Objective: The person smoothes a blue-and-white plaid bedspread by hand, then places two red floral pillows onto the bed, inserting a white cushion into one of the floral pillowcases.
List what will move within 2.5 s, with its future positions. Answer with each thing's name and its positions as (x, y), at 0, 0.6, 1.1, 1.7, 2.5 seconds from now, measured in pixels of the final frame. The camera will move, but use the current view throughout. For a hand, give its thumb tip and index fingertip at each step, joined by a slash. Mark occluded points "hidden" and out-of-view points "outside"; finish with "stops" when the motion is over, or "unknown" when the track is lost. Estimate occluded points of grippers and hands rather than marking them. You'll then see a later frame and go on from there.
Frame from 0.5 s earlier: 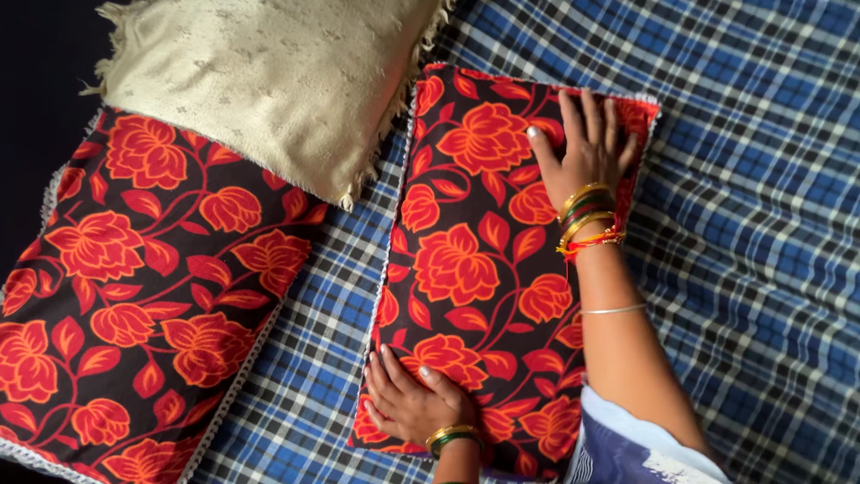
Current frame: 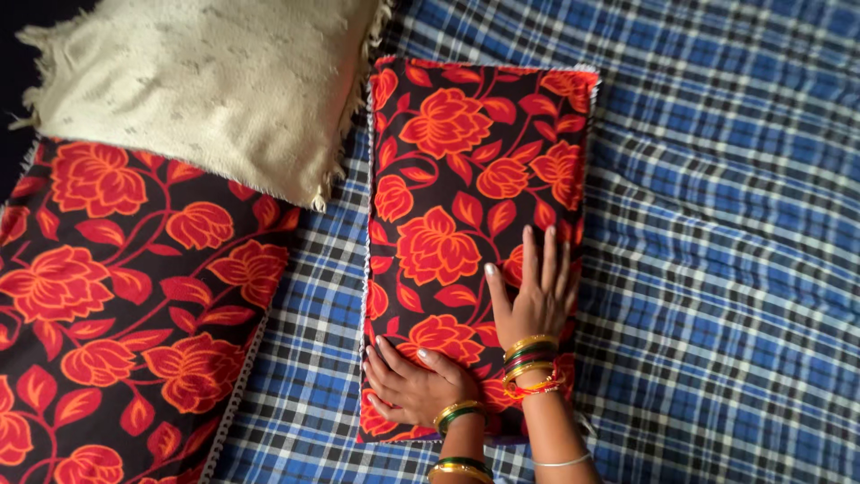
left hand: (418, 344)/(374, 336) (497, 270)/(478, 213) (417, 122)/(403, 79) (526, 156)/(545, 102) (453, 200)/(433, 152)
right hand: (489, 263)/(531, 225) (534, 271)/(570, 257) (537, 271)/(570, 262) (535, 264)/(566, 256) (530, 276)/(567, 264)

